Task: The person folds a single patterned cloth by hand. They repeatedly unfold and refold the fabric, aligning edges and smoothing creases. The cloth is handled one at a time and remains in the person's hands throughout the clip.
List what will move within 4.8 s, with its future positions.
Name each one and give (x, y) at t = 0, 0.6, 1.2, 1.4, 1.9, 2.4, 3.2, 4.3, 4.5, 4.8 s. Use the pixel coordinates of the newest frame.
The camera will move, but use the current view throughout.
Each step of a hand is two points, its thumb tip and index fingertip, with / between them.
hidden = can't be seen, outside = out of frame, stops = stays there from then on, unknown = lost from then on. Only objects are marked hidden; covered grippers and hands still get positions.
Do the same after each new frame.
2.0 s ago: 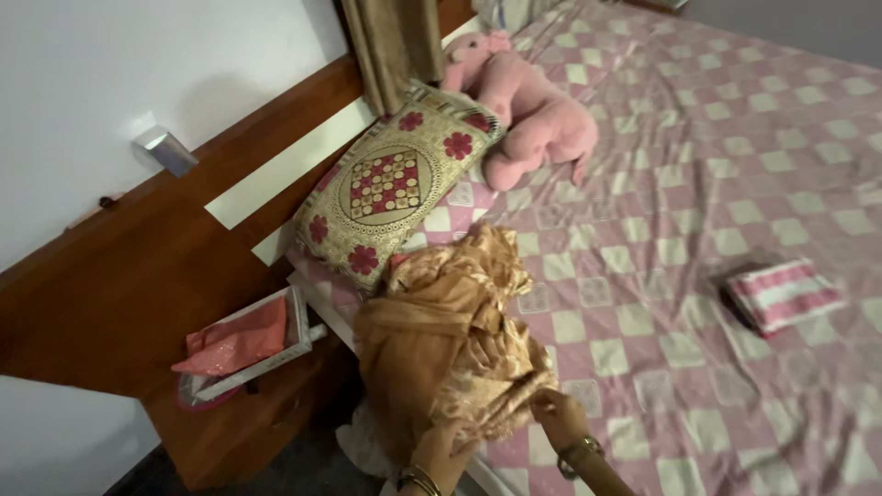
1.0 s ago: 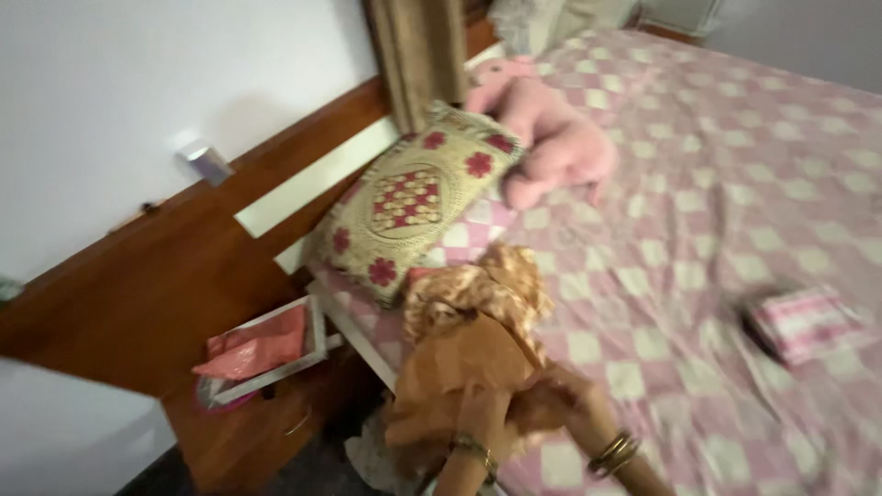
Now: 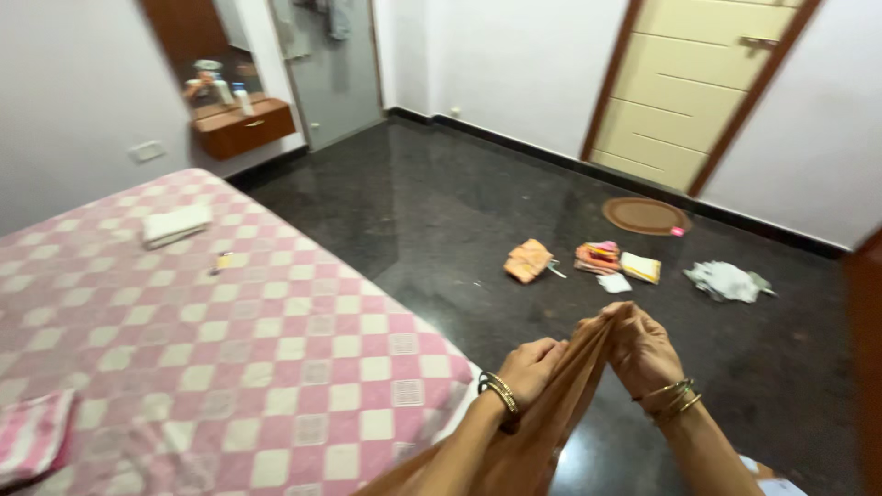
brown patterned sheer cloth: (531, 434) outside outside outside outside outside outside outside outside outside
left hand: (561, 345)/(563, 350) (748, 423)/(755, 432) (813, 458)/(810, 460) (802, 435)/(805, 441) (816, 410)/(816, 420) (832, 450)/(819, 452) (783, 419)/(781, 429) (694, 473)/(680, 466) (701, 451)/(697, 448) outside
right hand: (632, 308)/(613, 314) (833, 439)/(784, 416) outside outside outside outside outside outside outside unknown

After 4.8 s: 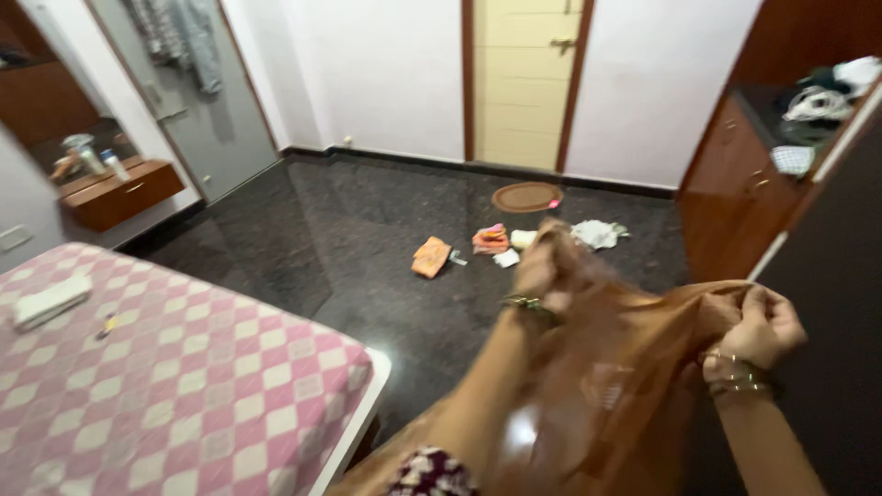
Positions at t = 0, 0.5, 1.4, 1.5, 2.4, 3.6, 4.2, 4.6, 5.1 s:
brown patterned sheer cloth: (599, 386) (553, 390) (492, 406) (497, 407) (506, 408) (458, 387) (512, 401) (538, 407) (454, 395)
left hand: (558, 235)/(562, 224) (445, 286)/(449, 294) (399, 337)/(394, 353) (393, 350)/(385, 361) (504, 276)/(508, 273) (332, 251)/(343, 253) (514, 298)/(514, 295) (456, 430)/(457, 425) (359, 251)/(367, 256)
right hand: (760, 282)/(747, 283) (689, 269)/(682, 278) (581, 261)/(582, 264) (614, 249)/(611, 260) (550, 274)/(568, 259) (578, 258)/(596, 287) (531, 271)/(526, 284) (590, 224)/(584, 254) (568, 299)/(578, 306)

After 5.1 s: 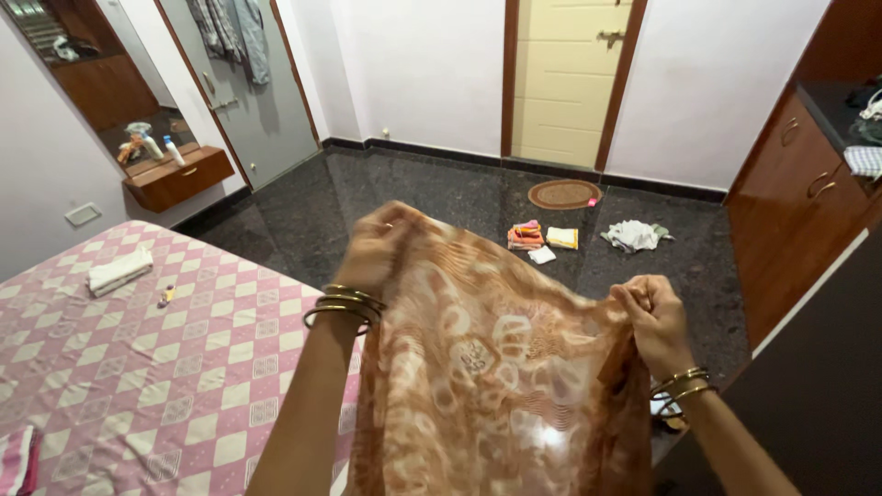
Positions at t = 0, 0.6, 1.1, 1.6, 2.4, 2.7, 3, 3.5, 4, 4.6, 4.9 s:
brown patterned sheer cloth: (496, 372) (541, 402) (520, 401) (511, 405) (540, 411) (542, 431) (520, 442) (514, 443) (506, 414) (510, 424) (530, 405)
left hand: (412, 226)/(419, 232) (534, 314)/(531, 321) (404, 348)/(406, 359) (394, 333)/(387, 316) (420, 350)/(426, 346) (487, 340)/(492, 346) (494, 333)/(496, 336) (496, 345)/(492, 340) (371, 392)/(372, 412) (505, 305)/(504, 300) (502, 335)/(498, 328)
right hand: (617, 287)/(628, 295) (553, 288)/(566, 316) (645, 222)/(640, 247) (645, 277)/(636, 283) (707, 260)/(673, 289) (597, 278)/(598, 281) (510, 345)/(504, 347) (501, 343)/(496, 352) (580, 283)/(576, 276) (522, 308)/(513, 297) (553, 287)/(548, 305)

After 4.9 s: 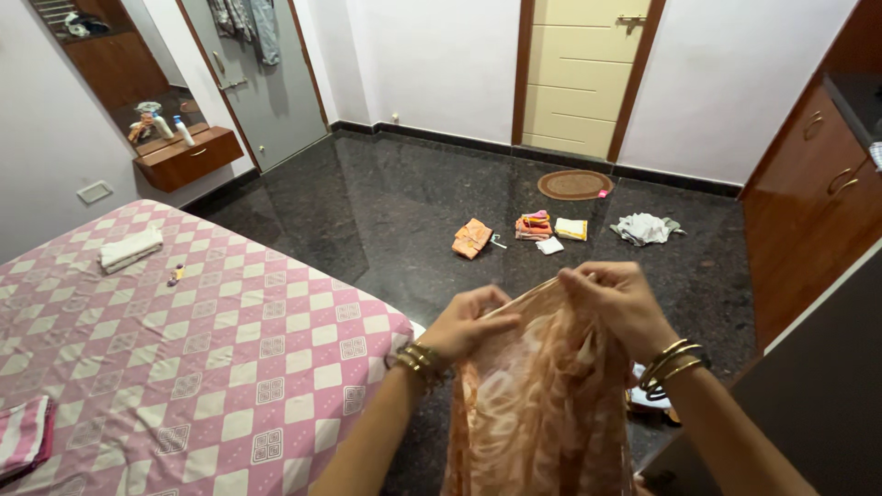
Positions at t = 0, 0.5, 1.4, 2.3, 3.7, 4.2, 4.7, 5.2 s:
brown patterned sheer cloth: (540, 393) (518, 396) (545, 395) (563, 419) (529, 442) (510, 424) (525, 436) (515, 470)
left hand: (513, 323)/(510, 316) (376, 360)/(379, 369) (534, 311)/(536, 311) (541, 338)/(543, 329) (486, 349)/(489, 324) (349, 393)/(348, 379) (385, 365)/(397, 358) (504, 346)/(509, 340)
right hand: (566, 275)/(561, 294) (625, 250)/(615, 261) (572, 274)/(569, 296) (552, 310)/(546, 331) (544, 320)/(528, 315) (669, 289)/(660, 292) (700, 302)/(692, 308) (515, 357)/(510, 337)

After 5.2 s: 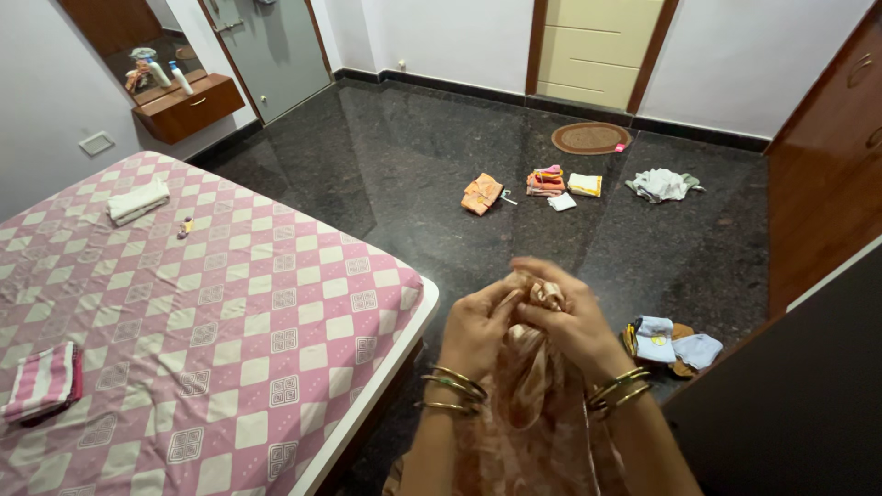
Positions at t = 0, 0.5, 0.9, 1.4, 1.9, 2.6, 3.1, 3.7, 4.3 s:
brown patterned sheer cloth: (524, 411) (518, 401) (504, 393) (508, 385) (505, 381) (518, 403) (495, 389) (507, 379) (530, 394)
left hand: (516, 293)/(521, 288) (477, 305)/(480, 298) (474, 328)/(484, 313) (417, 341)/(422, 346) (411, 242)/(409, 261) (524, 259)/(519, 270) (440, 296)/(442, 296) (375, 275)/(385, 285) (532, 285)/(537, 269)
right hand: (526, 304)/(522, 284) (516, 284)/(525, 311) (537, 272)/(545, 301) (584, 256)/(579, 276) (589, 269)/(601, 274) (540, 308)/(520, 307) (531, 283)/(525, 301) (688, 243)/(696, 266) (550, 287)/(534, 277)

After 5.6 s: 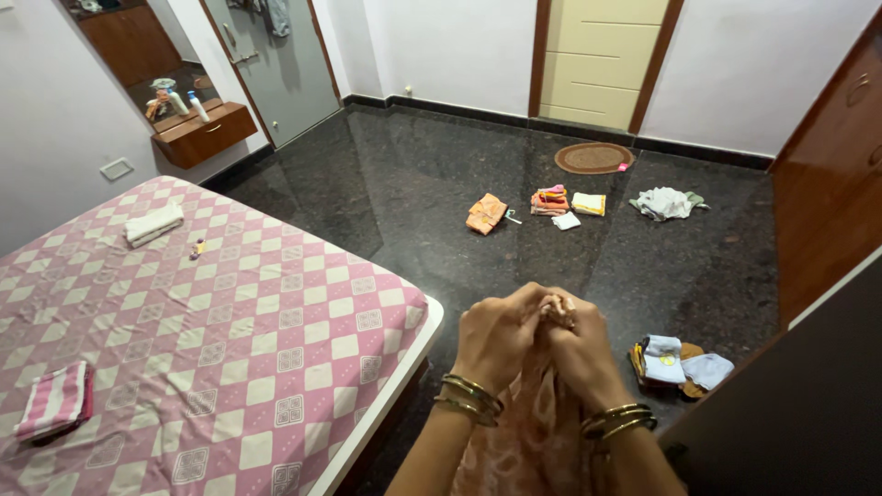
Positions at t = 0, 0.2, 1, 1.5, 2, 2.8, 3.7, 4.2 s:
brown patterned sheer cloth: (535, 427) (543, 414) (550, 400) (538, 381) (557, 402) (531, 392) (517, 375) (542, 399)
left hand: (545, 300)/(546, 292) (527, 306)/(525, 289) (410, 310)/(422, 304) (397, 253)/(396, 265) (571, 293)/(571, 288) (460, 297)/(462, 305) (339, 303)/(343, 296) (554, 294)/(556, 284)
right hand: (552, 318)/(532, 299) (561, 301)/(555, 306) (713, 278)/(724, 291) (684, 292)/(687, 299) (582, 303)/(581, 311) (554, 328)/(578, 345) (675, 286)/(671, 308) (559, 307)/(567, 294)

